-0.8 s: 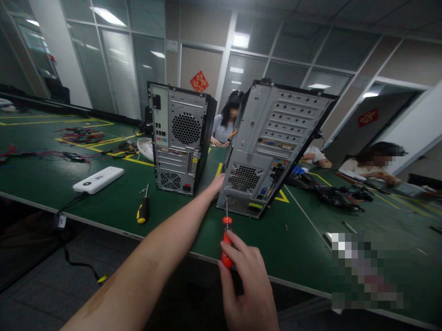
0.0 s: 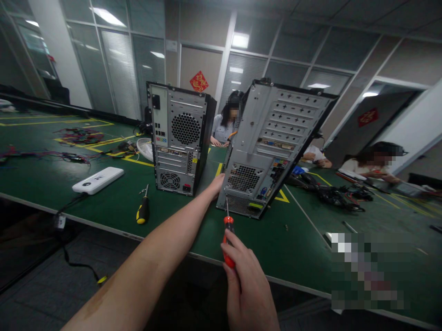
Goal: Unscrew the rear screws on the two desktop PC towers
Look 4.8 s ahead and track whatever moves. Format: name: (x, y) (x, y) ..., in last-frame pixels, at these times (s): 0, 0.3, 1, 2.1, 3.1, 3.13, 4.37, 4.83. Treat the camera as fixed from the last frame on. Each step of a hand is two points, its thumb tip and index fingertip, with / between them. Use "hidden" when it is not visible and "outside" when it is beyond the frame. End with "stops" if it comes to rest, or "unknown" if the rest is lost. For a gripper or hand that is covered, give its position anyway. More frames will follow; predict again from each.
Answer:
right hand: (234, 264)/(219, 246) (229, 262)/(222, 243) (225, 257)/(221, 242) (227, 262)/(219, 242) (228, 262)/(220, 238) (228, 263)/(220, 238) (226, 261)/(221, 242) (226, 258)/(224, 241)

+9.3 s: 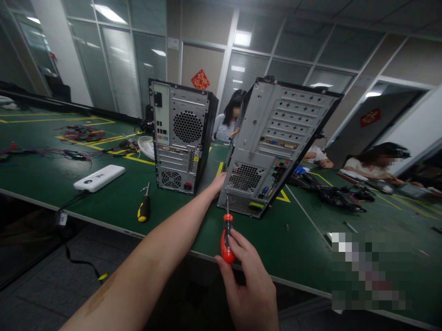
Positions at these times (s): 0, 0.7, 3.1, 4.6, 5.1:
right hand: (224, 257)/(225, 240) (225, 259)/(217, 240) (224, 239)/(226, 237) (229, 233)/(229, 236) (231, 232)/(230, 236)

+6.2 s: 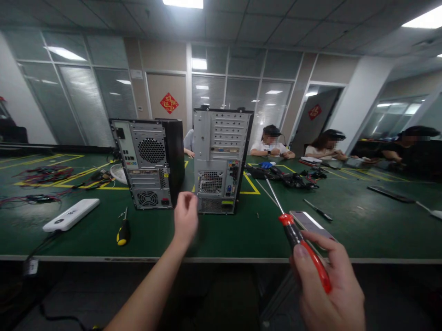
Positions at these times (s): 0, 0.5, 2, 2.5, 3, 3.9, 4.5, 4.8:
red and black screwdriver: (294, 234) (328, 239) hidden hidden (252, 260) (261, 236) (253, 234) (252, 232)
left hand: (197, 195)/(199, 197) (260, 220)/(262, 217) (209, 217)/(209, 220) (210, 221)/(210, 225) (208, 216)/(209, 218) (192, 176)/(196, 181) (197, 184)/(202, 184) (198, 184)/(203, 184)
right hand: (295, 242)/(297, 235) (334, 249)/(333, 242) unknown

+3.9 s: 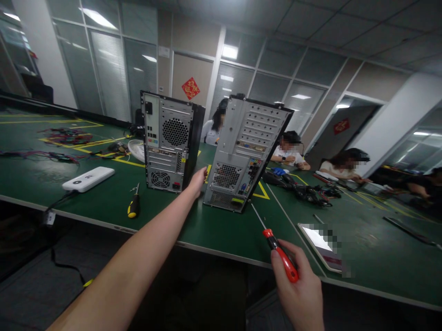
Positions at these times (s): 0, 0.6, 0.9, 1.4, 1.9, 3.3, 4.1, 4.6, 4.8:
red and black screwdriver: (272, 242) (263, 238) (262, 236) (261, 236) (260, 235) (261, 231) stops
left hand: (207, 167)/(210, 172) (211, 176)/(215, 177) (211, 176)/(216, 177) (212, 177)/(216, 178) stops
right hand: (275, 251)/(277, 244) (265, 244)/(265, 240) (263, 243)/(265, 239) (261, 242)/(264, 238) (259, 241)/(263, 237) (260, 235)/(262, 233) (254, 238)/(253, 234) (260, 237)/(259, 228) (256, 239)/(255, 231)

